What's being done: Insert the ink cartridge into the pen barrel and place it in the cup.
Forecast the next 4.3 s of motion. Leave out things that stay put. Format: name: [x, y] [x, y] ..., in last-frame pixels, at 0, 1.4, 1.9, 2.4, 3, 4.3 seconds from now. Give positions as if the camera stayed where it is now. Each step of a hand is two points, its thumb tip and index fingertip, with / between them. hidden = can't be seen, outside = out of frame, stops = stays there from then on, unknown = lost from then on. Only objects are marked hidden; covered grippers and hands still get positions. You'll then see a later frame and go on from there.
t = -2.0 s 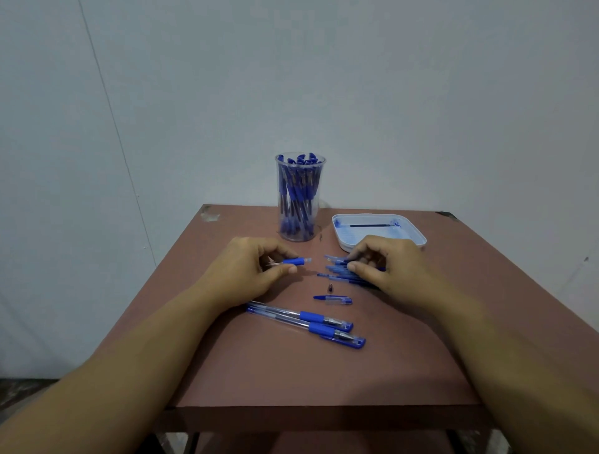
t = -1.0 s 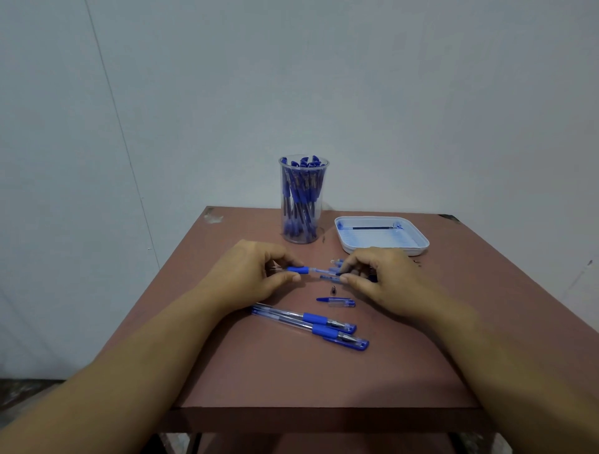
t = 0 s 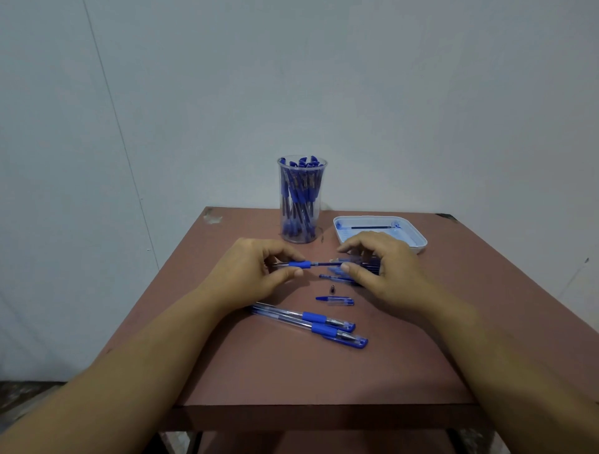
metal pen tip cone: [332, 289] hidden [334, 263] [324, 268] stops
right hand: [342, 266]/[337, 256] [332, 265]/[330, 263] [335, 264]/[332, 251] [323, 270]/[320, 266] [320, 272]/[322, 262] [324, 265]/[323, 266]

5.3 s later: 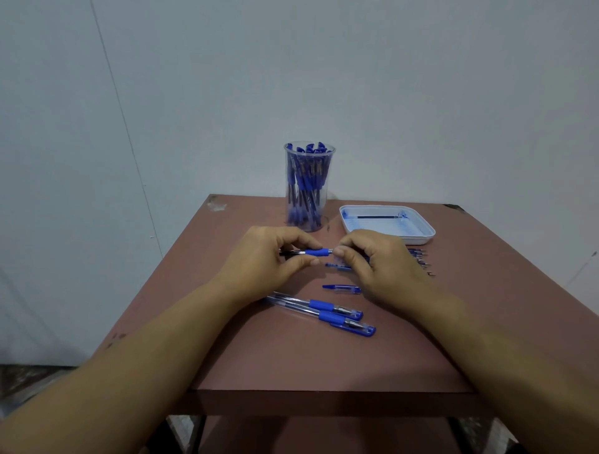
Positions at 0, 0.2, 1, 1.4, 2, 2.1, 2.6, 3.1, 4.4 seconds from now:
clear pen with blue grip: [307, 252] [307, 253] [302, 253] [310, 256] [363, 149] [360, 125] [337, 119] [309, 156] hidden
blue pen cap: [343, 288] [343, 288] [346, 253] [341, 255] [407, 141] [403, 118] [363, 98] [310, 144] hidden
left hand: [318, 259]/[321, 248] [320, 260]/[322, 249] [313, 260]/[316, 249] [315, 261]/[320, 249] [300, 198]/[283, 142] [305, 185]/[287, 130] [312, 190]/[298, 144] [311, 191]/[298, 145] [333, 309]/[319, 256]
right hand: [335, 247]/[335, 252] [334, 249]/[333, 257] [341, 257]/[334, 252] [332, 256]/[325, 252] [390, 142]/[390, 138] [387, 118]/[386, 115] [358, 101]/[371, 85] [315, 144]/[308, 150] [341, 288]/[335, 286]

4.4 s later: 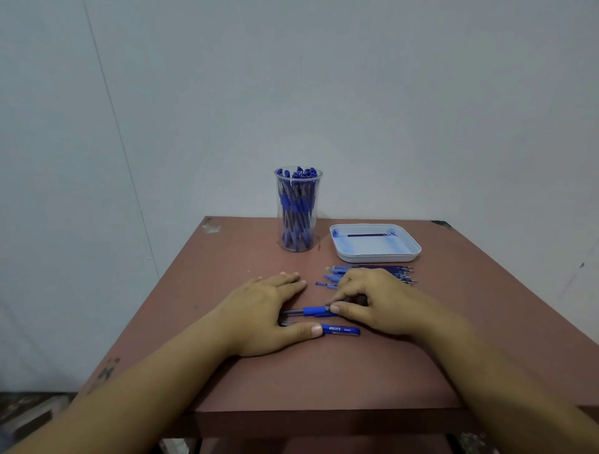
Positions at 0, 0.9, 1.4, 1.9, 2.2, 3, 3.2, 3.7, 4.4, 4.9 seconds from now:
clear pen with blue grip: [304, 312] [301, 281] [311, 284] [290, 280] [292, 285] [293, 283] [292, 284] [293, 285] [285, 279] [287, 280]
blue pen cap: hidden [335, 274] [338, 277] [326, 313] [332, 313] stops
metal pen tip cone: hidden hidden hidden [320, 276] [321, 283] [320, 282] [322, 282] [320, 282] [325, 299] [324, 299]
left hand: [320, 329]/[308, 275] [310, 285]/[317, 272] [309, 285]/[327, 275] [303, 282]/[306, 270] [306, 288]/[309, 273] [305, 287]/[308, 274] [306, 287]/[309, 275] [304, 288]/[308, 276] [297, 283]/[299, 272] [299, 285]/[302, 274]
right hand: [329, 307]/[323, 305] [324, 283]/[328, 274] [330, 283]/[330, 277] [326, 315]/[329, 308] [325, 280]/[323, 277] [321, 280]/[319, 276] [318, 292]/[318, 277] [319, 278]/[318, 284] [327, 295]/[312, 297] [327, 279]/[325, 279]

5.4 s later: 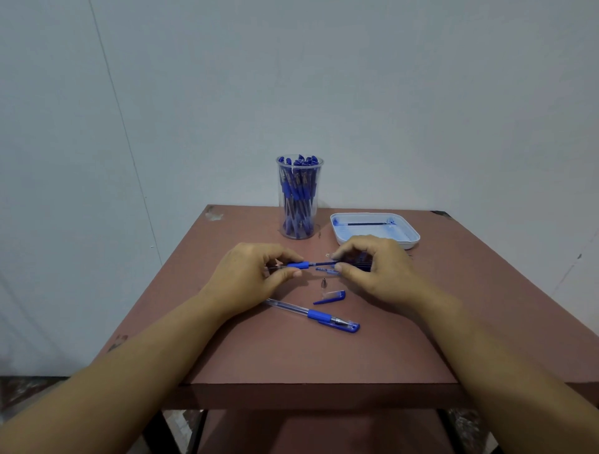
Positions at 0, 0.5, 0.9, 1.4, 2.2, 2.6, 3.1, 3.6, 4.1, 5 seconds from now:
clear pen with blue grip: [287, 266] [281, 261] [281, 262] [279, 258] [283, 256] [280, 255] [278, 255] [278, 260] [281, 260] [283, 262]
blue ink cartridge: [326, 263] [369, 254] [372, 252] hidden hidden hidden hidden hidden hidden hidden
blue ink cartridge: hidden hidden hidden [360, 222] [361, 223] [360, 231] [337, 255] [333, 258] [327, 256] [316, 259]
left hand: [300, 271]/[302, 260] [291, 266]/[295, 255] [291, 267]/[295, 257] [293, 264]/[296, 255] [293, 261]/[298, 251] [291, 260]/[294, 249] [289, 260]/[292, 250] [290, 266]/[293, 256] [291, 266]/[295, 257] [294, 265]/[298, 257]
right hand: [336, 267]/[332, 260] [368, 258]/[364, 255] [366, 255]/[364, 251] [371, 237]/[367, 231] [364, 224]/[365, 225] [354, 237]/[352, 233] [334, 259]/[331, 256] [332, 260]/[328, 258] [340, 259]/[332, 240] [327, 261]/[326, 256]

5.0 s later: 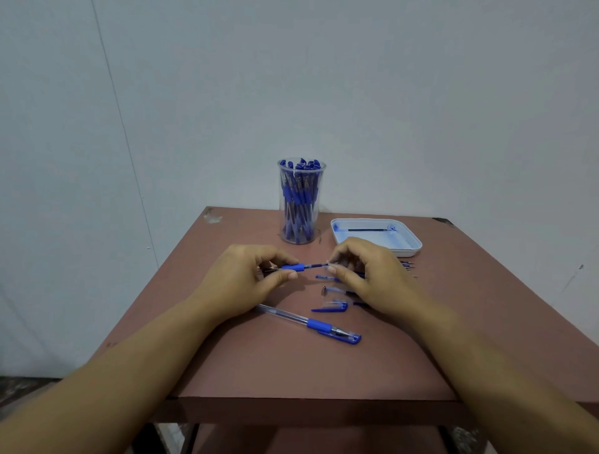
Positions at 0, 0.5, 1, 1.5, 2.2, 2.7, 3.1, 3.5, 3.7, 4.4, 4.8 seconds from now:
clear pen with blue grip: [283, 269] [282, 266] [282, 266] [281, 263] [287, 269] [288, 271] [289, 269] [290, 271] [295, 270] [287, 270] [299, 276]
blue pen cap: [332, 307] [332, 307] [332, 307] [332, 307] [332, 307] [332, 307] [332, 307] [332, 307] [332, 307] [335, 271] [331, 276]
metal pen tip cone: [324, 291] [326, 275] [328, 257] [328, 256] [318, 267] [316, 270] [319, 268] [320, 270] [319, 269] [317, 270] hidden
left hand: [294, 272]/[298, 263] [293, 271]/[297, 261] [293, 272]/[296, 262] [291, 268]/[295, 257] [298, 273]/[304, 263] [300, 274]/[304, 265] [301, 273]/[305, 264] [302, 273]/[305, 265] [305, 271]/[308, 263] [299, 275]/[301, 262] [307, 279]/[308, 268]
right hand: [328, 269]/[327, 263] [321, 291]/[317, 285] [328, 260]/[327, 254] [330, 259]/[329, 253] [314, 276]/[313, 254] [315, 269]/[312, 265] [314, 274]/[312, 262] [314, 274]/[316, 267] [316, 273]/[318, 269] [334, 270]/[330, 267] [318, 273]/[316, 272]

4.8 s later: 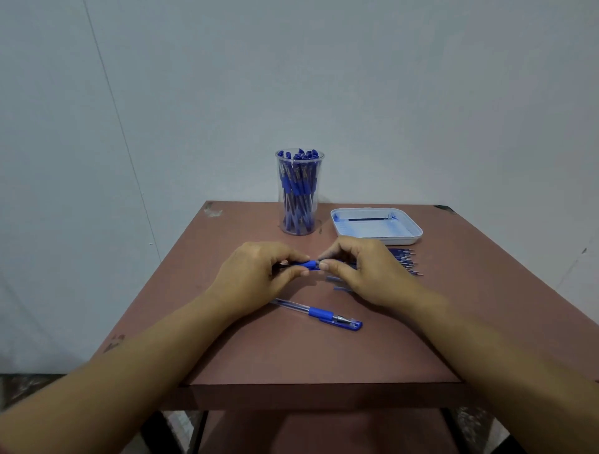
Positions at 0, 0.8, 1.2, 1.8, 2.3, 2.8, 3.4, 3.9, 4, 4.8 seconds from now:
clear pen with blue grip: [299, 266] [337, 132] [310, 157] hidden hidden hidden hidden hidden hidden hidden
clear pen with blue grip: [308, 311] [308, 311] [308, 311] [308, 311] [307, 304] [311, 289] [302, 261] [303, 265] [294, 262] [290, 261]
blue pen cap: [331, 265] [368, 117] [321, 136] hidden hidden hidden hidden hidden hidden hidden
blue pen cap: [348, 323] [348, 323] [348, 323] [348, 323] [342, 301] [339, 280] [336, 258] [337, 258] [340, 257] [326, 294]
left hand: [307, 269]/[308, 257] [295, 189]/[287, 151] [296, 193]/[286, 154] [298, 206]/[288, 167] [326, 304]/[330, 272] [315, 292]/[318, 284] [313, 266]/[321, 252] [304, 265]/[323, 252] [296, 263]/[314, 250] [301, 265]/[305, 253]
right hand: [318, 263]/[317, 262] [358, 112]/[375, 109] [320, 135]/[318, 125] [322, 173]/[319, 160] [340, 259]/[335, 254] [327, 291]/[327, 286] [331, 255]/[325, 255] [344, 255]/[335, 254] [351, 255]/[348, 254] [361, 281]/[358, 276]

